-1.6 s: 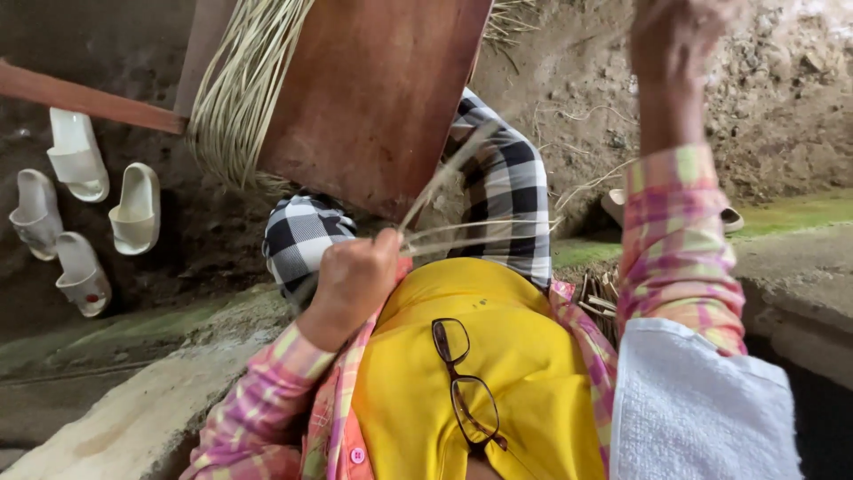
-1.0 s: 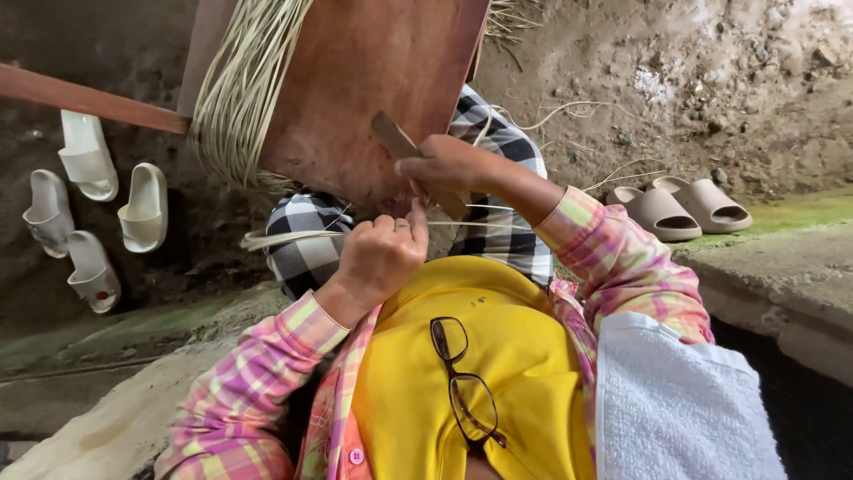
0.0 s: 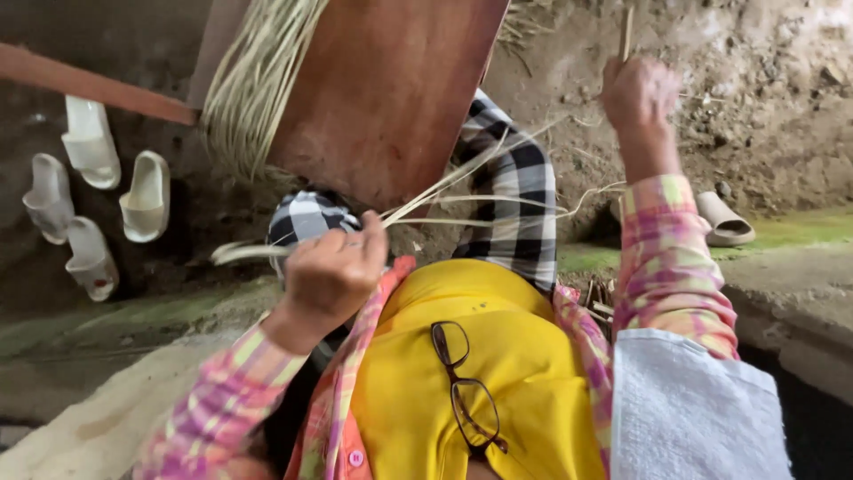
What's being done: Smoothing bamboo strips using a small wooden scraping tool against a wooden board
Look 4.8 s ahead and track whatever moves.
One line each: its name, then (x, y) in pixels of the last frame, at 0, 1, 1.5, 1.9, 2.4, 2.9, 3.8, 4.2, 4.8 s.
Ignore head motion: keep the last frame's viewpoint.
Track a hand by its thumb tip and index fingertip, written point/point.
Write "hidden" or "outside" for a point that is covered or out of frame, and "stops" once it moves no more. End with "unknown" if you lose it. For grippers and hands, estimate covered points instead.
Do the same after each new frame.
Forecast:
flat wooden scraping tool: (624, 56) (438, 173) (464, 97) (669, 37) (408, 157) (418, 168) (445, 180) (438, 151) (682, 47)
small bunch of thin bamboo strips: (397, 217) (437, 215) (411, 207) (384, 223) (398, 219) (404, 217) (409, 210) (416, 209) (386, 213)
left hand: (361, 232)/(368, 207) (420, 222)/(420, 224) (381, 222)/(392, 204) (328, 241)/(348, 221) (391, 215)/(387, 224) (392, 226)/(392, 233) (415, 205)/(402, 218) (421, 220)/(407, 238) (372, 224)/(377, 233)
right hand: (610, 56)/(617, 71) (416, 182)/(437, 213) (459, 116)/(476, 133) (666, 27)/(678, 54) (402, 180)/(418, 182) (399, 185)/(414, 204) (423, 183)/(422, 214) (413, 162)/(447, 172) (663, 38)/(641, 60)

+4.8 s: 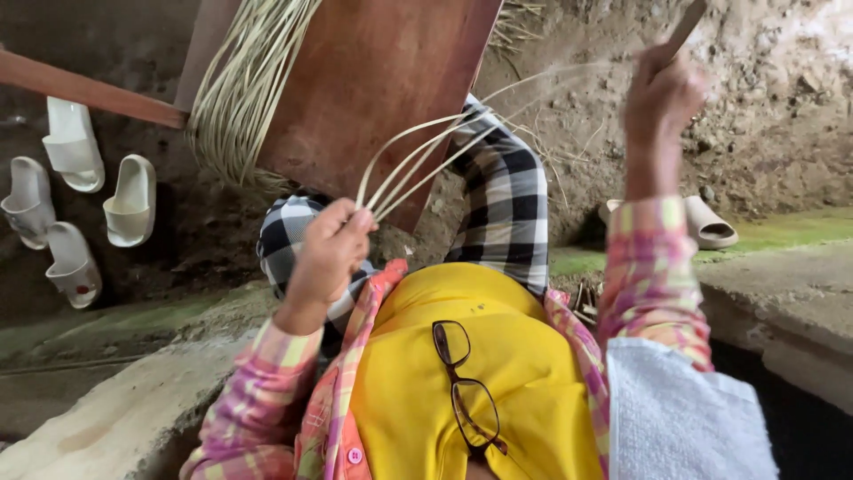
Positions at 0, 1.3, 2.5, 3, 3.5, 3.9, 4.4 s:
flat wooden scraping tool: (670, 49) (546, 93) (434, 151) (428, 158) (561, 67) (581, 59) (403, 170)
small bunch of thin bamboo strips: (380, 207) (417, 209) (395, 202) (415, 195) (387, 197) (397, 202) (389, 197)
left hand: (366, 218)/(370, 227) (403, 232)/(391, 235) (413, 216)/(386, 169) (425, 208)/(423, 216) (343, 231)/(344, 240) (379, 204)/(384, 216) (390, 212)/(387, 211)
right hand: (652, 41)/(631, 62) (513, 111)/(507, 123) (433, 158)/(440, 148) (418, 167)/(443, 178) (559, 53)/(561, 64) (563, 60)/(544, 78) (389, 184)/(408, 190)

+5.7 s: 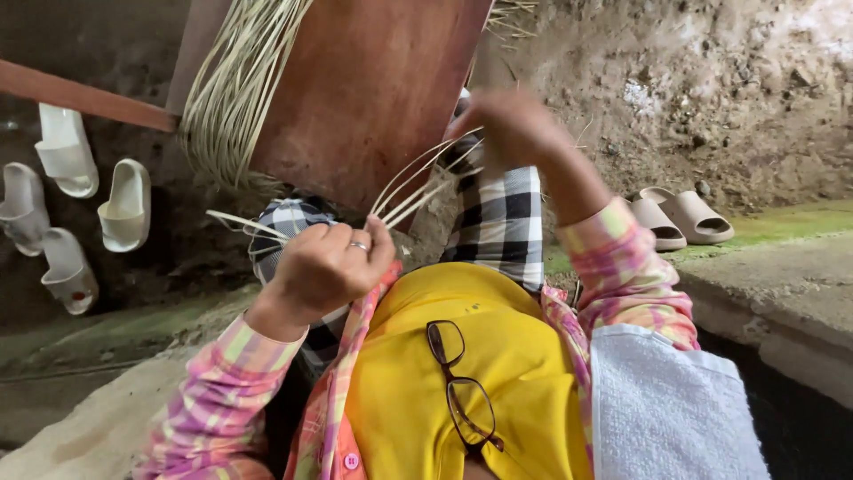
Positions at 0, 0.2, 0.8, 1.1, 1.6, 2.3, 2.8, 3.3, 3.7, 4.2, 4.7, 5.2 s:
flat wooden scraping tool: (490, 113) (419, 173) (500, 65) (579, 76) (586, 139) (612, 179) (557, 207) (635, 184) (565, 202) (533, 191) (456, 185) (661, 122)
small bunch of thin bamboo strips: (386, 216) (400, 219) (378, 262) (372, 295) (332, 358) (294, 362) (290, 341) (299, 332) (304, 328) (370, 277) (409, 271) (400, 277)
left hand: (364, 222)/(370, 220) (386, 225)/(392, 217) (361, 274)/(364, 266) (346, 313)/(351, 315) (298, 393)/(310, 375) (249, 379)/(268, 371) (245, 357)/(265, 343) (254, 335)/(268, 337) (250, 349)/(265, 343) (355, 285)/(358, 282) (393, 275)/(401, 280) (365, 303)/(375, 292)
right hand: (459, 108)/(461, 126) (388, 182)/(397, 211) (497, 74)/(504, 103) (565, 82)/(575, 106) (579, 135)/(572, 146) (579, 188)/(582, 184) (546, 214)/(540, 212) (607, 183)/(604, 177) (547, 191)/(547, 185) (528, 177)/(502, 200) (447, 181)/(455, 154) (641, 118)/(623, 133)

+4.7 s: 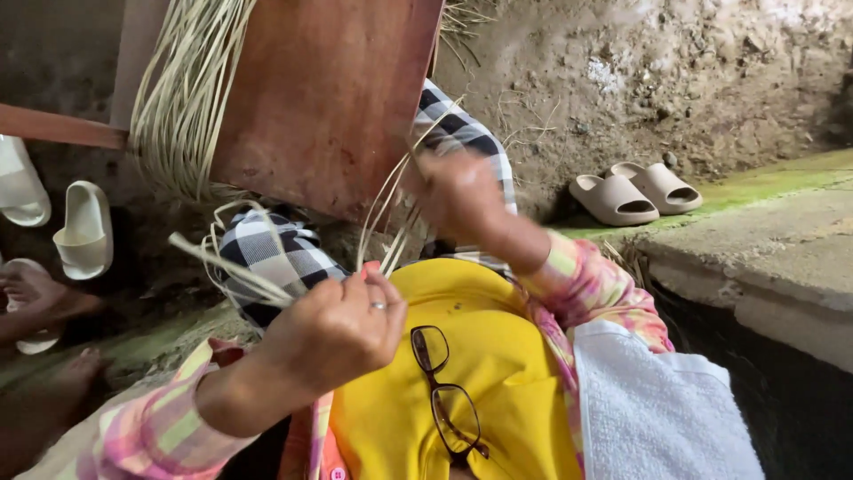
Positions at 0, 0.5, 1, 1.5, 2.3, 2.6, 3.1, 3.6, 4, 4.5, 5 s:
flat wooden scraping tool: (424, 173) (626, 98) (442, 201) (577, 59) (422, 177) (448, 163) (505, 157) (389, 161) (465, 108) (590, 92) (508, 174)
small bunch of thin bamboo strips: (380, 264) (365, 271) (394, 227) (365, 277) (373, 179) (385, 181) (399, 181) (383, 182) (381, 199) (381, 206) (390, 206)
left hand: (360, 270)/(368, 274) (330, 301)/(340, 289) (382, 236)/(392, 234) (313, 318)/(312, 319) (362, 185)/(371, 200) (386, 189)/(388, 206) (401, 190)/(404, 201) (402, 206)/(395, 219) (394, 211)/(393, 221) (396, 221)/(393, 215) (407, 217)/(407, 206)
right hand: (415, 170)/(420, 142) (606, 94)/(589, 111) (414, 192)/(429, 224) (563, 58)/(559, 87) (402, 173)/(399, 196) (424, 163)/(424, 175) (467, 153)/(453, 164) (378, 172)/(399, 184) (441, 111)/(468, 131) (570, 87)/(559, 105) (502, 159)/(487, 177)

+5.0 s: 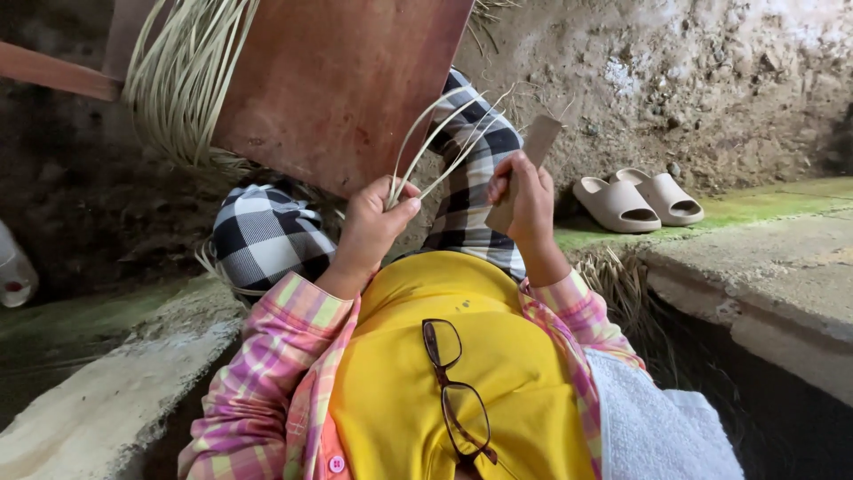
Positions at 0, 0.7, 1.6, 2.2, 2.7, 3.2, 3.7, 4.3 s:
flat wooden scraping tool: (522, 173) (446, 170) (546, 101) (512, 174) (489, 183) stops
small bunch of thin bamboo strips: (400, 193) (410, 209) (364, 226) (423, 211) (413, 167) stops
left hand: (417, 206)/(418, 195) (426, 221)/(424, 230) (384, 241)/(387, 240) (439, 221)/(437, 219) (444, 190)/(443, 171) (449, 195)/(448, 182) (447, 194)/(450, 180) (446, 189)/(446, 181)
right hand: (518, 157)/(501, 174) (432, 174)/(434, 174) (532, 114)/(521, 136) (486, 171)/(475, 173) (456, 195)/(455, 196) (455, 198)/(455, 197) (452, 196)/(454, 195) (447, 196)/(449, 196)

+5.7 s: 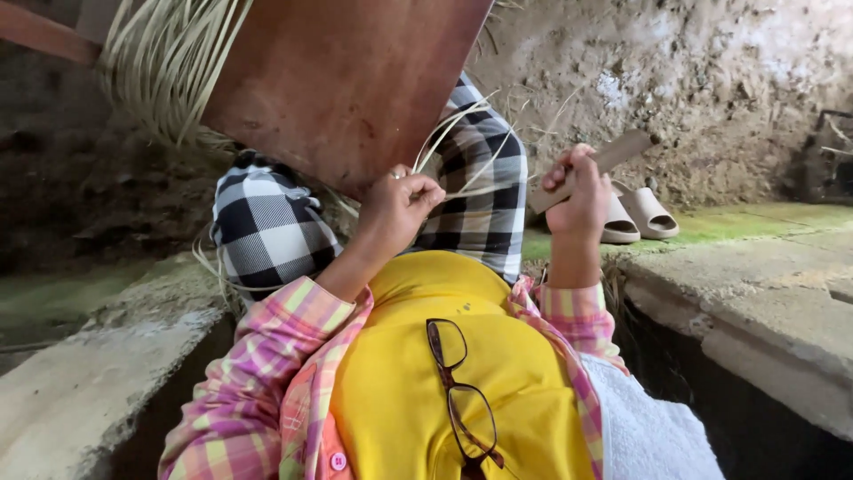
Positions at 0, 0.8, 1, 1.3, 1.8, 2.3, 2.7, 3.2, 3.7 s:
flat wooden scraping tool: (590, 169) (480, 169) (484, 165) (519, 139) (605, 120) (597, 121) (584, 116) (554, 103) (405, 64)
small bunch of thin bamboo strips: (424, 167) (440, 177) (446, 187) (445, 199) (425, 224) (342, 296) (131, 205) (371, 134) (334, 174)
left hand: (442, 196)/(439, 201) (445, 202)/(446, 201) (445, 206)/(452, 211) (463, 222)/(458, 233) (438, 248)/(434, 261) (345, 354)/(348, 351) outside (376, 151)/(383, 146) (342, 195)/(334, 219)
right hand: (577, 151)/(577, 156) (459, 173)/(452, 194) (467, 162)/(468, 188) (503, 136)/(496, 155) (589, 112)/(575, 136) (589, 118)/(578, 133) (587, 224)/(594, 221) (521, 103)/(475, 120) (381, 97)/(394, 118)

